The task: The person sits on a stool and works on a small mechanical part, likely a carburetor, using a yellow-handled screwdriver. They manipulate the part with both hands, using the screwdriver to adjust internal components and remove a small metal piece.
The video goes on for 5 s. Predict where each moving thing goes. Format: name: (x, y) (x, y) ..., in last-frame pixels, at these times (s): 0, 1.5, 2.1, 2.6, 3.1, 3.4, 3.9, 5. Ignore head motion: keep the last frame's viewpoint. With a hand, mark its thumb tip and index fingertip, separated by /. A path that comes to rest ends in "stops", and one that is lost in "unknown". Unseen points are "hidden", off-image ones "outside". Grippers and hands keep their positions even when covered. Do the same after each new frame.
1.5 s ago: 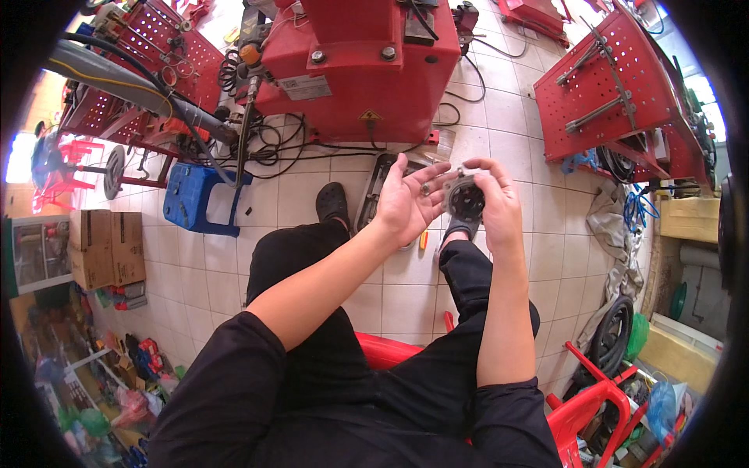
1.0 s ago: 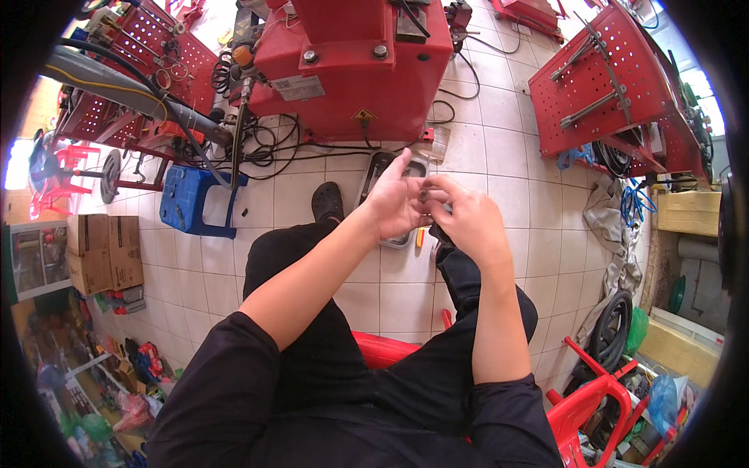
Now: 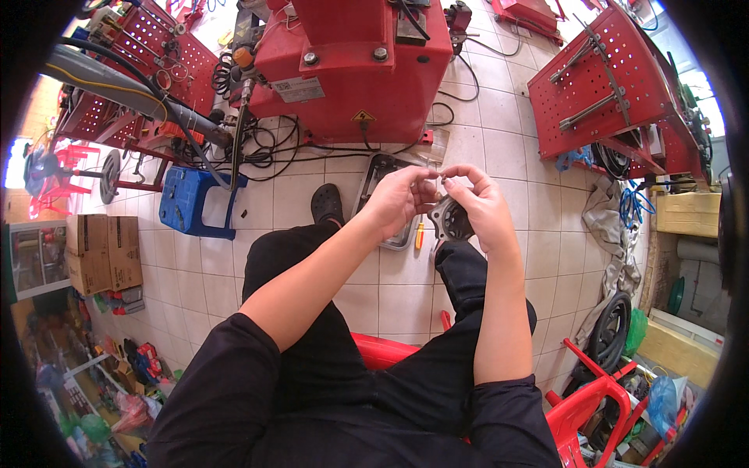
round grey metal motor end housing: (452, 219) (449, 213) (450, 210) (445, 213) (442, 209) (443, 199) (436, 195) (442, 209)
left hand: (418, 168)/(437, 174) (403, 163)/(419, 159) (414, 152)/(410, 152) (439, 180)/(443, 168) (431, 177)/(431, 170) (438, 177)/(439, 173) (431, 171)/(436, 176) (438, 181)/(436, 175)

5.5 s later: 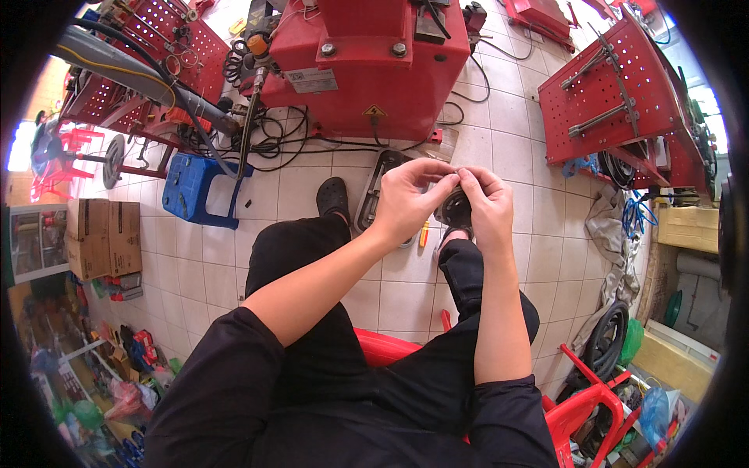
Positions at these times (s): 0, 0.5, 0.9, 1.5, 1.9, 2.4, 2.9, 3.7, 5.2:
round grey metal motor end housing: (454, 208) (454, 208) (456, 209) (448, 207) (443, 207) (454, 191) (448, 182) stops
small metal screw: hidden hidden hidden (451, 175) (438, 165) hidden hidden hidden hidden
left hand: (453, 181)/(450, 173) (452, 181)/(451, 172) (453, 180)/(455, 172) (446, 177)/(446, 171) (437, 172)/(435, 158) (440, 178)/(431, 157) (435, 178)/(433, 163) (432, 174)/(430, 163) (443, 166)/(446, 162)
right hand: (464, 171)/(455, 171) (465, 171)/(456, 172) (465, 172)/(458, 173) (457, 178)/(454, 178) (453, 178)/(453, 177) (469, 178)/(460, 158) (458, 182)/(465, 158) (453, 180)/(462, 158) (472, 173)/(471, 155)

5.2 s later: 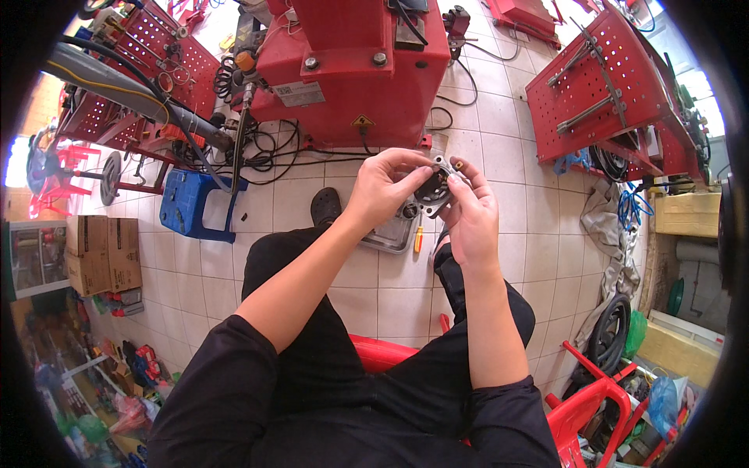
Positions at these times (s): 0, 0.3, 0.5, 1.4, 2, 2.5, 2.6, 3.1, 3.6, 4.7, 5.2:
round grey metal motor end housing: (433, 188) (434, 189) (432, 191) (437, 200) (441, 194) (441, 187) (439, 187) (431, 192) (435, 193) (387, 167) (386, 158)
left hand: (427, 171)/(430, 167) (429, 174)/(432, 170) (428, 175)/(431, 171) (421, 179)/(430, 177) (431, 186)/(432, 172) (433, 187)/(433, 164) (431, 187)/(433, 165) (426, 175)/(429, 171) (425, 178)/(425, 170) (370, 151)/(379, 149) (371, 145)/(380, 139)
right hand: (456, 176)/(456, 159) (455, 178)/(451, 160) (452, 177)/(445, 170) (443, 186)/(443, 178) (449, 184)/(450, 177) (447, 185)/(450, 177) (446, 186)/(450, 177) (439, 192)/(441, 180) (439, 190)/(444, 177) (418, 243)/(424, 243) (413, 239)/(420, 237)

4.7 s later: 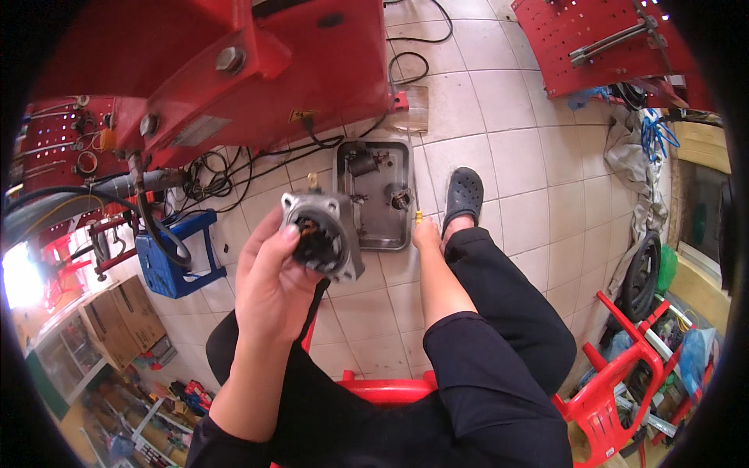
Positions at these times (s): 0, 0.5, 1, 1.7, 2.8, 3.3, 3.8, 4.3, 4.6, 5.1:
round grey metal motor end housing: (321, 238) (313, 224) (307, 217) (307, 407) (333, 421) (384, 442) (390, 437) (390, 439) stops
long yellow-handled screwdriver: (418, 213) (424, 194) (523, 203) (449, 466) outside hidden hidden hidden hidden outside
left hand: (282, 230)/(302, 202) (281, 217)/(297, 189) (276, 214)/(289, 196) (271, 404)/(269, 378) (282, 417)/(324, 397) (334, 441)/(388, 414) (341, 436)/(392, 408) (345, 437)/(393, 414) (345, 437)/(392, 415) (348, 441)/(391, 423)
right hand: (420, 226)/(428, 222) (412, 223)/(421, 218) (497, 263)/(497, 251) outside unknown

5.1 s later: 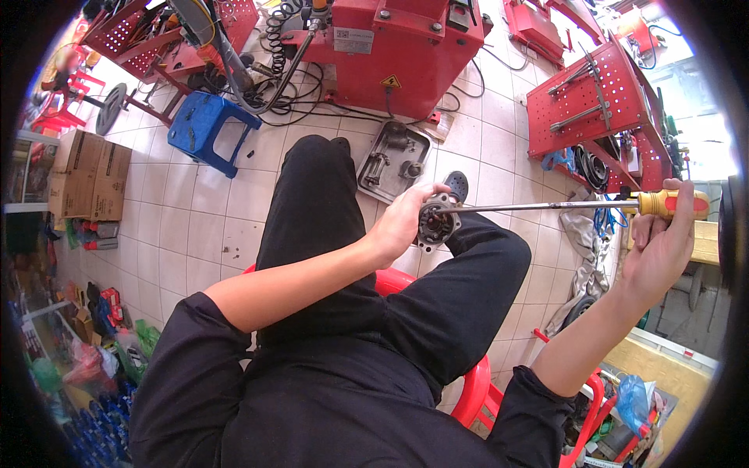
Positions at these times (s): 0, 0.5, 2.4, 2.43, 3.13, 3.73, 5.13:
round grey metal motor end housing: (437, 221) (438, 218) (435, 173) (436, 174) stops
long yellow-handled screwdriver: (579, 205) (586, 205) (525, 131) (524, 131) (526, 124) (523, 121) (519, 124)
left hand: (422, 184)/(448, 189) (426, 177)/(448, 187) (435, 138)/(450, 158) (435, 138)/(450, 159) (435, 144)/(450, 166) stops
right hand: (686, 187)/(671, 182) (687, 184)/(671, 176) (554, 125)/(569, 99) (557, 129)/(571, 99) (575, 129)/(570, 82) (549, 116)/(570, 93) (549, 131)/(536, 83)

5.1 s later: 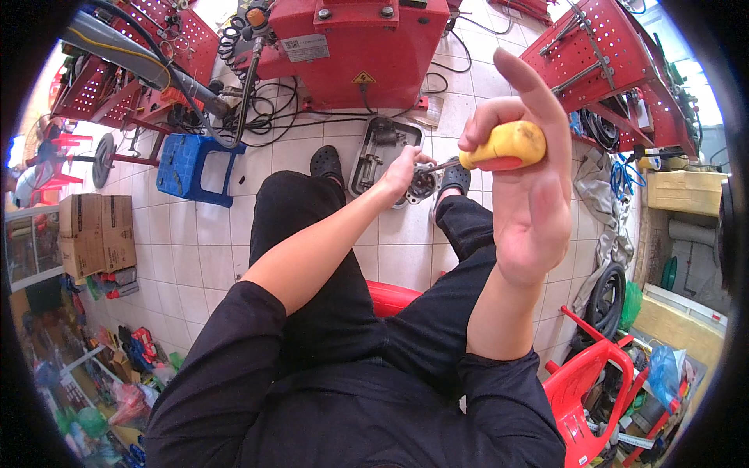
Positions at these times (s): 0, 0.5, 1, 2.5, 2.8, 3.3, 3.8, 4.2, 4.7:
long yellow-handled screwdriver: (477, 156) (483, 153) (486, 146) (488, 152) (483, 158) (481, 150) (492, 157) (485, 161) (494, 154)
right hand: (524, 169)/(502, 74) (525, 159)/(516, 70) (536, 137)/(522, 64) (524, 138)/(532, 88) (492, 141)/(529, 104) (531, 136)/(495, 88) (513, 132)/(525, 101) (550, 161)/(496, 94) (526, 140)/(526, 89)

